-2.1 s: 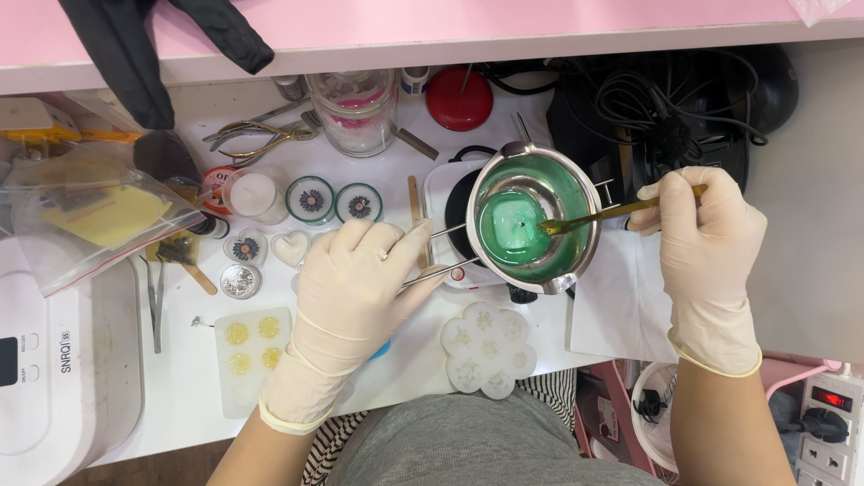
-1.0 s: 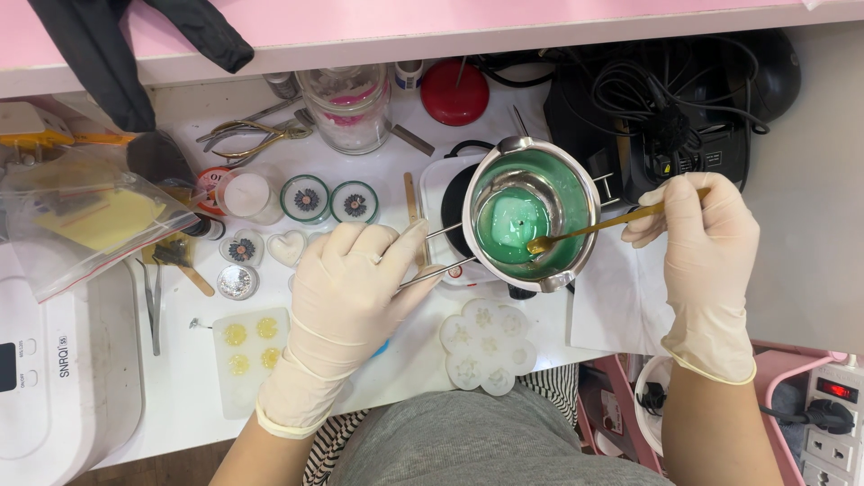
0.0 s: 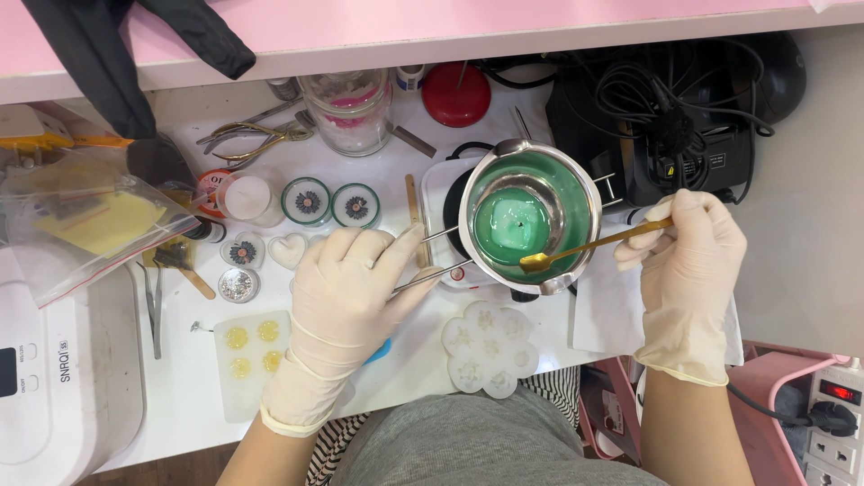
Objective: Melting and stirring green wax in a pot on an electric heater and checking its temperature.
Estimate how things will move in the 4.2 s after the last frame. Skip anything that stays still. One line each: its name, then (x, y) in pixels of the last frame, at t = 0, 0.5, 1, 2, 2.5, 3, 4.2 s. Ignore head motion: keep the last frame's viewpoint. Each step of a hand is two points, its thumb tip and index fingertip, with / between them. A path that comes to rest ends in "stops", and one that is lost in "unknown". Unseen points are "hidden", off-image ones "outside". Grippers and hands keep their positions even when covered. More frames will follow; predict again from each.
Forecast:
long gold spoon: (605, 242) (702, 284) (668, 336) (738, 286) (601, 236) (548, 250) (539, 227)
left hand: (428, 280)/(416, 227) (482, 319)/(474, 277) (609, 371)/(598, 351) (617, 407)/(611, 366) (451, 285)/(427, 226) (454, 286)/(430, 236) (447, 275)/(426, 226)
right hand: (690, 191)/(668, 208) (811, 289)/(776, 299) (741, 356)/(720, 352) outside/(816, 337) (652, 226)/(640, 231) (575, 260)/(588, 257) (571, 229)/(573, 229)

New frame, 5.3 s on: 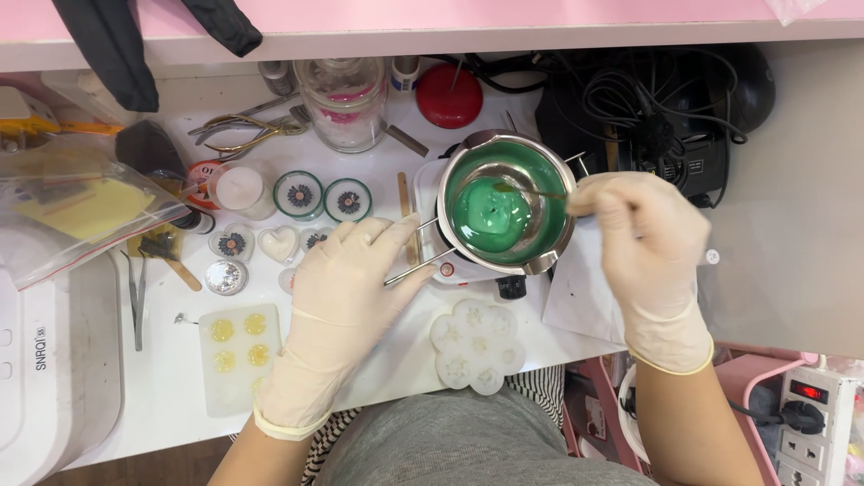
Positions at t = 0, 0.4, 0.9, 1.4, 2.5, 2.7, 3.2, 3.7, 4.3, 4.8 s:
long gold spoon: (548, 196) (545, 213) (520, 218) (521, 225) (519, 230) (518, 231) (519, 237) (513, 216) (514, 216) (527, 222)
right hand: (593, 190)/(587, 195) (585, 216)/(588, 223) (542, 231)/(550, 225) (543, 234)/(548, 229) (539, 238)/(543, 232) (539, 238)/(544, 234) (555, 238)/(557, 240) (546, 232)/(550, 228) (548, 223)/(549, 220) (567, 219)/(567, 222)

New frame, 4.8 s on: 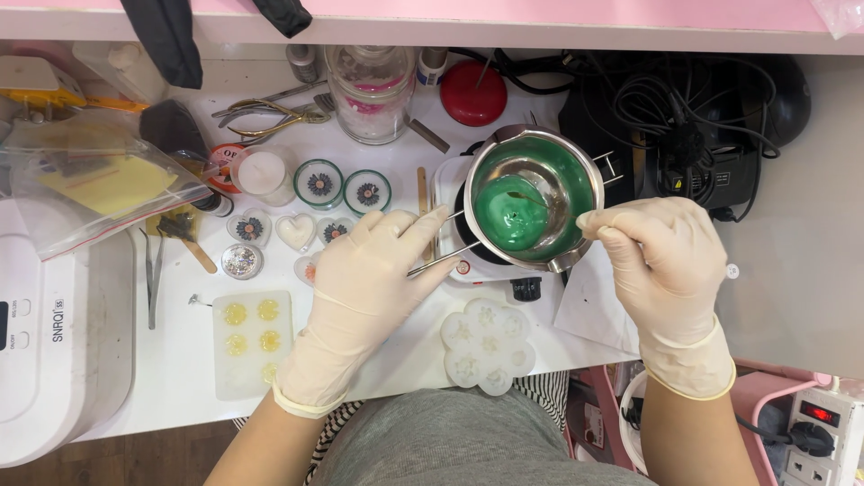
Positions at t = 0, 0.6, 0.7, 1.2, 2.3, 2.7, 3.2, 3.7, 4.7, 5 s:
steel melting pot with wire handle: (532, 197) (536, 198) (531, 197) (539, 200) (541, 204) (540, 204) (546, 204) (547, 203) (553, 207) (553, 207)
long gold spoon: (556, 221) (551, 224) (556, 211) (571, 218) (551, 234) (563, 223) (613, 221) (609, 224) (580, 243) (628, 208)
left hand: (451, 266)/(443, 211) (451, 268)/(442, 210) (451, 268)/(441, 210) (453, 269)/(444, 210) (454, 269)/(445, 210) (457, 268)/(444, 211) (458, 268)/(453, 213) (458, 270)/(453, 213) (464, 272)/(460, 213) (463, 272)/(461, 215)
right hand: (598, 222)/(598, 224) (588, 222)/(589, 223) (594, 220)/(592, 223) (596, 229)/(600, 231) (579, 231)/(586, 234) (592, 219)/(595, 222) (669, 202)/(647, 213) (689, 208)/(663, 217) (656, 225)/(633, 235) (686, 212)/(667, 216)

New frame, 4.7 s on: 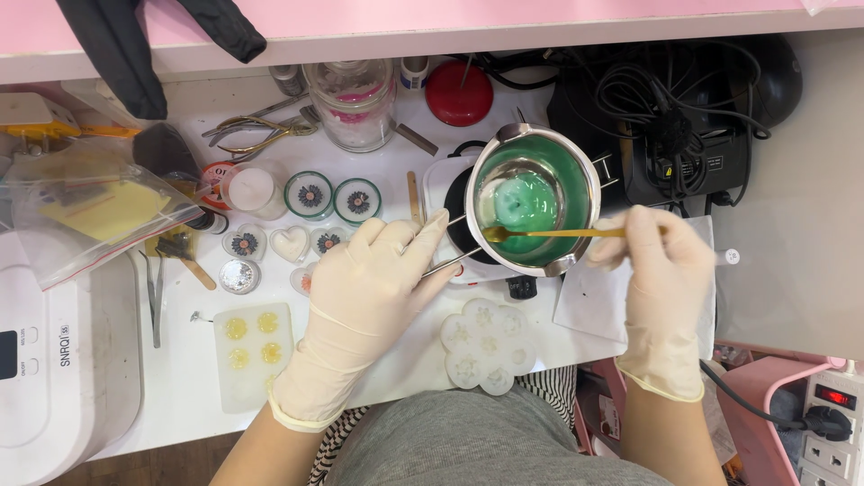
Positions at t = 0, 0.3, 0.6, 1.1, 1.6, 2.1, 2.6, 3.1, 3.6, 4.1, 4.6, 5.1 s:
steel melting pot with wire handle: (532, 200) (532, 200) (531, 199) (532, 199) (529, 198) (529, 199) (529, 200) (531, 198) (523, 198) (519, 191) stops
long gold spoon: (567, 234) (611, 194) (585, 226) (569, 239) (612, 215) (604, 209) (591, 234) (600, 211) (583, 212) (530, 220) (530, 229) (570, 196)
right hand: (640, 210)/(618, 221) (669, 194)/(651, 200) (644, 206)/(621, 217) (636, 215)/(612, 229) (668, 200)/(650, 210) (675, 187)/(646, 200) (655, 207)/(635, 214) (668, 187)/(644, 200) (646, 197)/(629, 206) (554, 252)/(565, 235) (547, 255)/(562, 236) (633, 188)/(621, 201)

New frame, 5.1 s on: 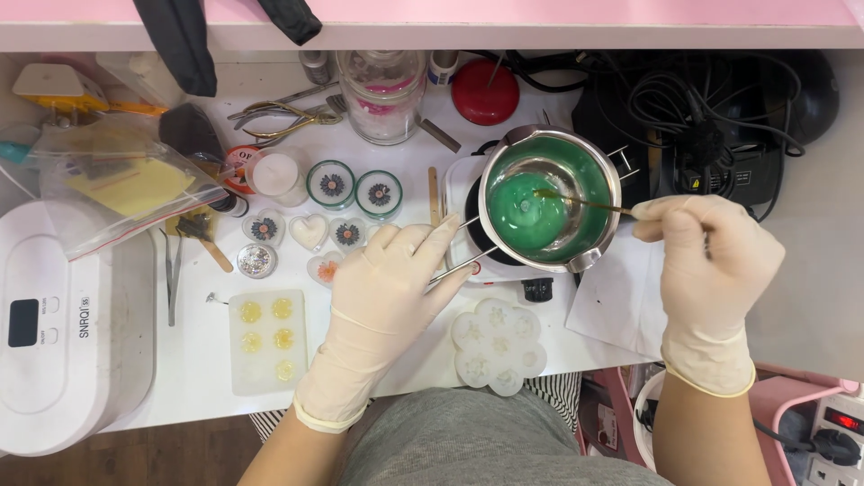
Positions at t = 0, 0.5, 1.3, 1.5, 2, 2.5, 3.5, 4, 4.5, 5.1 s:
steel melting pot with wire handle: (548, 198) (553, 200) (557, 203) stops
long gold spoon: (601, 207) (615, 220) (606, 232) (621, 219) (607, 226) (604, 232) (568, 280) (610, 261) (606, 259) (611, 240)
left hand: (464, 272)/(452, 216) (466, 273)/(456, 218) (466, 275)/(459, 220) (467, 276)/(458, 220) (468, 277)/(460, 220) (469, 278)/(460, 221) (471, 278)/(462, 221) (475, 277)/(465, 223) (476, 276)/(466, 219) (427, 331)/(432, 318)
right hand: (667, 204)/(654, 216) (676, 199)/(653, 210) (679, 202)/(648, 219) (697, 203)/(665, 216) (666, 211)/(642, 221) (665, 223)/(645, 228) (622, 326)/(614, 306) (687, 255)/(657, 266) (678, 245)/(652, 255) (686, 246)/(658, 250)

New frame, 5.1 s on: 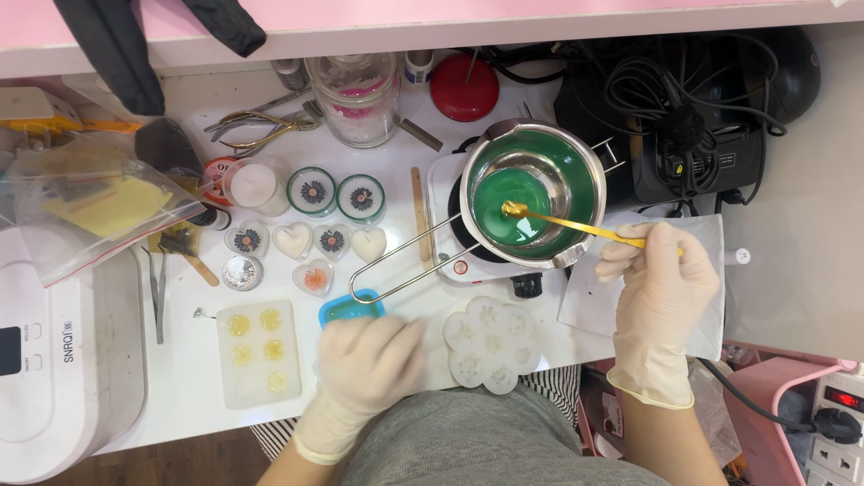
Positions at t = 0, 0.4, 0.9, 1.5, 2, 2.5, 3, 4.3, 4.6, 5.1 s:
long gold spoon: (583, 228) (564, 223) stops
white paper tissue: (602, 292) (602, 292) (602, 292) (647, 321) (688, 354) (615, 376) (622, 359) (627, 359) (614, 356) (628, 349)
left hand: (412, 331)/(414, 318) (437, 279)/(425, 263) (455, 271)/(439, 261) (457, 274)/(434, 255) (442, 277)/(436, 263) (524, 347)/(530, 331) (563, 369)/(577, 350) (566, 359)/(569, 318) (534, 348)/(546, 292) (552, 388)/(577, 370)
right hand: (662, 228)/(635, 235) (670, 245)/(671, 226) (685, 283)/(723, 270) (678, 297)/(677, 300) (641, 339)/(625, 301) (622, 352)/(586, 318) (607, 318)/(569, 302) (583, 344)/(580, 297) (602, 327)/(583, 300) (594, 327)/(584, 297)

